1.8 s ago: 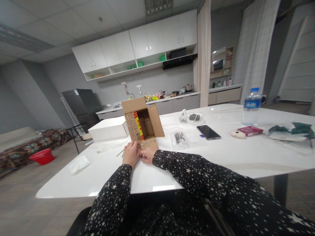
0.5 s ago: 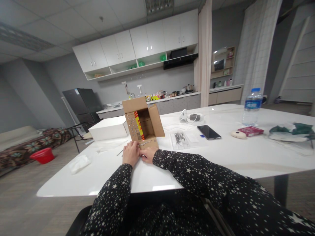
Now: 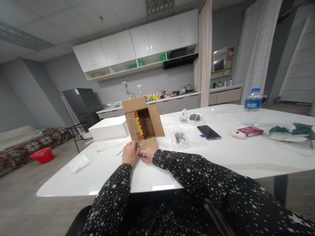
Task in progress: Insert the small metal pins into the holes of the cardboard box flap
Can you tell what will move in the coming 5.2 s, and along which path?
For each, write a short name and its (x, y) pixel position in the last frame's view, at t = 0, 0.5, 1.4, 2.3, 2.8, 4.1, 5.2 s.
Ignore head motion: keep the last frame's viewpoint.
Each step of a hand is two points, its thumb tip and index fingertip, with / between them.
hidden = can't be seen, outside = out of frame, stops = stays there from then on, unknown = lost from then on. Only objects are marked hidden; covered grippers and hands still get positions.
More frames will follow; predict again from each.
right hand: (143, 158)/(140, 156) (142, 158)/(140, 156) (142, 158)/(141, 157) (142, 158)/(142, 156) (142, 157)/(142, 157) (142, 158)/(141, 156) (143, 152)/(143, 149)

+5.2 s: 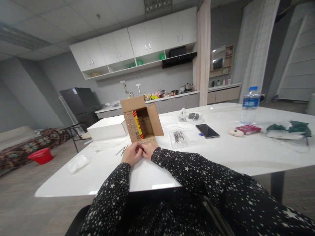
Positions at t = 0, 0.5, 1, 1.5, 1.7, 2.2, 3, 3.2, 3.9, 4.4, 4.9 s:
left hand: (140, 149)/(141, 148) (137, 147)/(138, 144) (137, 146)/(139, 145) (138, 147)/(140, 145) (138, 147)/(140, 145) (140, 147)/(141, 146) (137, 147)/(140, 145) (137, 147)/(140, 145) (139, 147)/(141, 145) (140, 147)/(142, 144) (138, 146)/(141, 142)

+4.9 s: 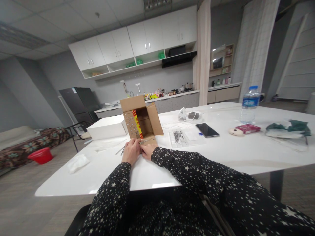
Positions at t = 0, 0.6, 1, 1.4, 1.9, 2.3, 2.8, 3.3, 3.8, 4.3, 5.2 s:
left hand: (138, 145)/(141, 141) (138, 145)/(140, 143) (137, 146)/(138, 145) (139, 149)/(141, 148) (140, 149)/(141, 148) (138, 147)/(139, 143) (138, 147)/(141, 142) (138, 147)/(141, 143) (140, 148)/(143, 143) (141, 147)/(144, 143) (138, 144)/(141, 140)

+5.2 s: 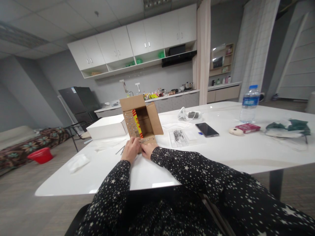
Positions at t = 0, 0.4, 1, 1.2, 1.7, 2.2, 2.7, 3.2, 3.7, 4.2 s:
left hand: (138, 143)/(141, 139) (137, 143)/(138, 138) (137, 144)/(138, 140) (138, 145)/(140, 142) (138, 147)/(140, 145) (139, 149)/(141, 148) (140, 150)/(141, 149) (139, 147)/(141, 145) (140, 147)/(143, 142) (140, 146)/(143, 142)

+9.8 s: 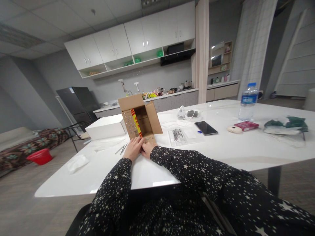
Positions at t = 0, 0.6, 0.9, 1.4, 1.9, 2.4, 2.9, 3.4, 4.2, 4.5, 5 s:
left hand: (142, 145)/(145, 141) (140, 145)/(145, 140) (139, 142)/(142, 138) (137, 142)/(139, 138) (137, 144)/(139, 140) (138, 146)/(140, 143) (139, 146)/(141, 145) (139, 145)/(141, 142) (141, 146)/(146, 141) stops

